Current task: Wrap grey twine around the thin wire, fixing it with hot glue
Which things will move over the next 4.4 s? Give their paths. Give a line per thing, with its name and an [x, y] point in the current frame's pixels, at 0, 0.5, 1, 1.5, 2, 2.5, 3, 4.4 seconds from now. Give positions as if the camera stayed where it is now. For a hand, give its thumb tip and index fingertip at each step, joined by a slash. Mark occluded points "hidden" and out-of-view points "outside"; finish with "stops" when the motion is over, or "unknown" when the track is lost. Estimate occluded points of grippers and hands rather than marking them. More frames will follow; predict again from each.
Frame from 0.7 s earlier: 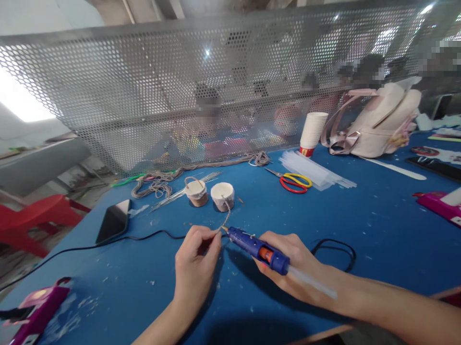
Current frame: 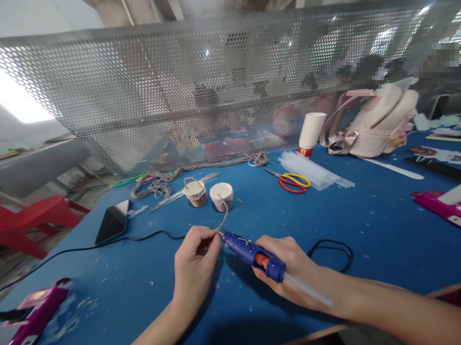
blue hot glue gun: [255, 256] [258, 251] [266, 245] [263, 249] [261, 251] [262, 245] [263, 242] [262, 249]
left hand: [219, 237]/[220, 241] [220, 236]/[220, 239] [218, 230]/[218, 237] [219, 229]/[215, 232] [218, 230]/[218, 236] [216, 233]/[216, 237] [222, 234]/[218, 241] [225, 239]/[220, 247]
right hand: [260, 264]/[256, 263] [260, 259]/[259, 261] [262, 254]/[262, 255] [260, 259]/[261, 257] [259, 259]/[259, 259] [258, 252]/[264, 259] [258, 250]/[265, 256] [258, 257]/[261, 260]

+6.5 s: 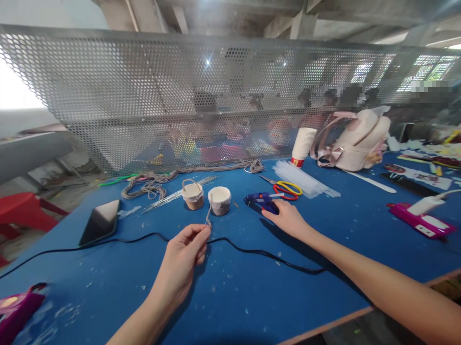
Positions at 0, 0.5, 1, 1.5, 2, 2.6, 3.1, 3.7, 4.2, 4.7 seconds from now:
thin wire wrapped with grey twine: [208, 216] [221, 222] [220, 222] [221, 224] stops
left hand: [212, 227]/[210, 233] [222, 237]/[221, 243] [221, 236]/[220, 243] [219, 237]/[216, 242] [221, 237]/[219, 243] [222, 237]/[222, 245] [223, 237]/[223, 244] [222, 236]/[221, 244] stops
right hand: [266, 211]/[267, 208] [223, 242]/[223, 238] [221, 234]/[222, 236] [225, 233]/[227, 239] [224, 236]/[227, 242] [224, 236]/[227, 244] [224, 237]/[230, 247] [224, 240]/[226, 247] [226, 247]/[225, 252] [225, 244]/[225, 251]

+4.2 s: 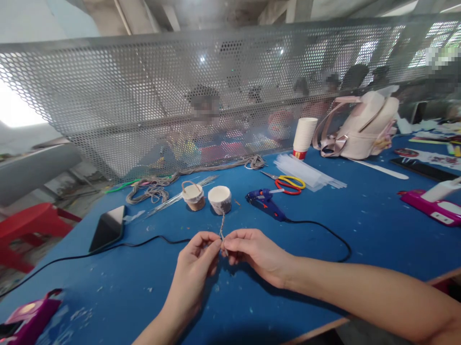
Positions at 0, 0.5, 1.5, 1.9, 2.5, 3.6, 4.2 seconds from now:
right hand: [224, 248]/[224, 253] [224, 244]/[225, 252] [225, 244]/[226, 252] [227, 242]/[229, 250] [230, 234]/[231, 244] [226, 237]/[229, 246] [229, 232]/[231, 241]

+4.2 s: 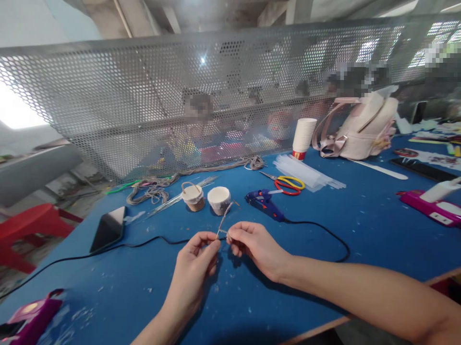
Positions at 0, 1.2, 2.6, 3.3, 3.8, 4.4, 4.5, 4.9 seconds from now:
blue hot glue gun: [264, 203] [264, 203] [265, 200] [264, 233] [263, 244] stops
right hand: [228, 233]/[230, 242] [222, 243]/[224, 249] [267, 209]/[270, 202] [259, 248]/[263, 248] [258, 256]/[261, 257] [256, 258]/[263, 261] stops

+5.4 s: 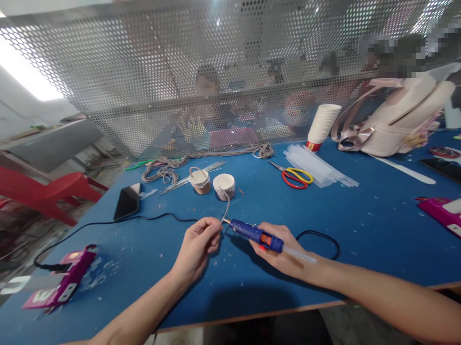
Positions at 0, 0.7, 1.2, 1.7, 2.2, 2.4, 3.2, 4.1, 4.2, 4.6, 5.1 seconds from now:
blue hot glue gun: [257, 236] [257, 237] [256, 240] [263, 213] [261, 210] [269, 213] stops
thin wire wrapped with grey twine: [227, 209] [227, 209] [226, 209] [217, 208] [220, 210] [222, 209] [229, 211] stops
left hand: [221, 222]/[219, 230] [221, 221]/[221, 229] [220, 220]/[220, 228] [214, 218]/[213, 227] [214, 225]/[215, 234] [214, 229]/[216, 235] [215, 235]/[224, 232] [216, 229]/[215, 231] stops
right hand: [254, 244]/[261, 248] [254, 245]/[261, 248] [254, 247]/[259, 249] [265, 222]/[264, 217] [271, 211]/[262, 206] [240, 228]/[236, 230] [221, 228]/[225, 232] [224, 232]/[225, 236] [224, 232]/[225, 236] [226, 229]/[229, 234] [226, 228]/[228, 233]

